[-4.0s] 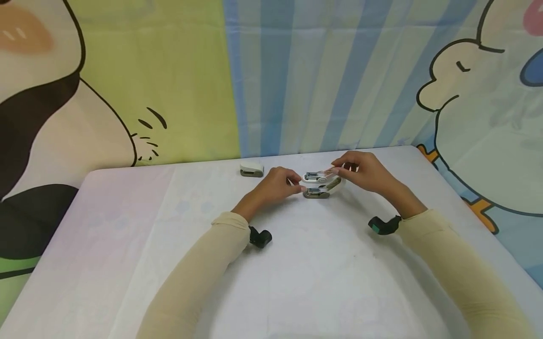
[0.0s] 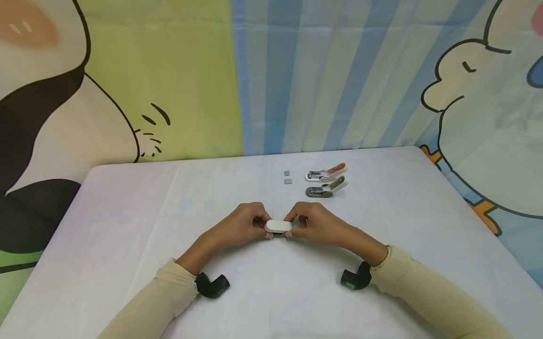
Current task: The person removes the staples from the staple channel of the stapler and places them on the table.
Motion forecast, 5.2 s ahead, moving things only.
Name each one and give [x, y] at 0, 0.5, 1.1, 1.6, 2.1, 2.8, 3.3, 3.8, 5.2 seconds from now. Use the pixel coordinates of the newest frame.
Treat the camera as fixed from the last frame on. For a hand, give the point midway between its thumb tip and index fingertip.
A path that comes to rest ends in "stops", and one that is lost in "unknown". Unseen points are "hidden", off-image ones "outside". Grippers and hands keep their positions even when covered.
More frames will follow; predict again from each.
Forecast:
right hand: [284, 230] [266, 232] [266, 232] [266, 230] [270, 228] [272, 225] [281, 223] [296, 222] [275, 233]

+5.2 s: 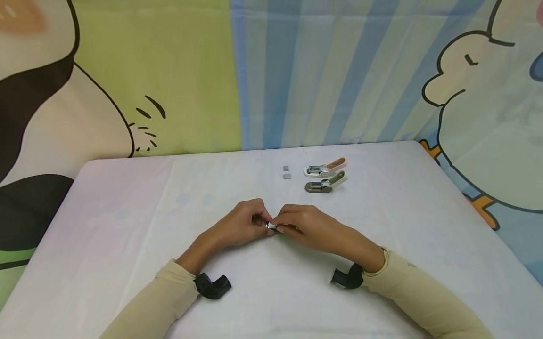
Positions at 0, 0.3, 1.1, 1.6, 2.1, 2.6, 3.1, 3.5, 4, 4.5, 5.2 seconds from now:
white and olive mini stapler: [278, 230] [278, 230] [279, 230] [277, 229] [279, 228] [289, 227] stops
small silver strip of staples: [271, 226] [273, 226] [275, 225] [274, 225] [279, 223] [289, 199] [290, 186] [285, 188] stops
right hand: [274, 229] [278, 230] [277, 229] [275, 229] [277, 224] [290, 201] [289, 188] [283, 186] [290, 191] [290, 190] [302, 229]

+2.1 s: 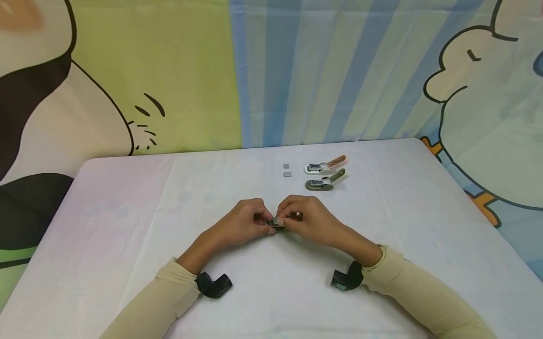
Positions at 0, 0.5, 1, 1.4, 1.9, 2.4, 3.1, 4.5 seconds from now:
white and olive mini stapler: [279, 226] [289, 226] [291, 227] [290, 227] [291, 227] [290, 227] [290, 227] [333, 203]
small silver strip of staples: [279, 221] [290, 197] [290, 184] [286, 186] [288, 187] [287, 188] [287, 188] hidden
left hand: [272, 229] [271, 231] [271, 233] [271, 232] [271, 233] [271, 233] [270, 233] [313, 207]
right hand: [278, 222] [290, 200] [290, 186] [284, 184] [290, 189] [291, 188] [302, 227] [343, 202]

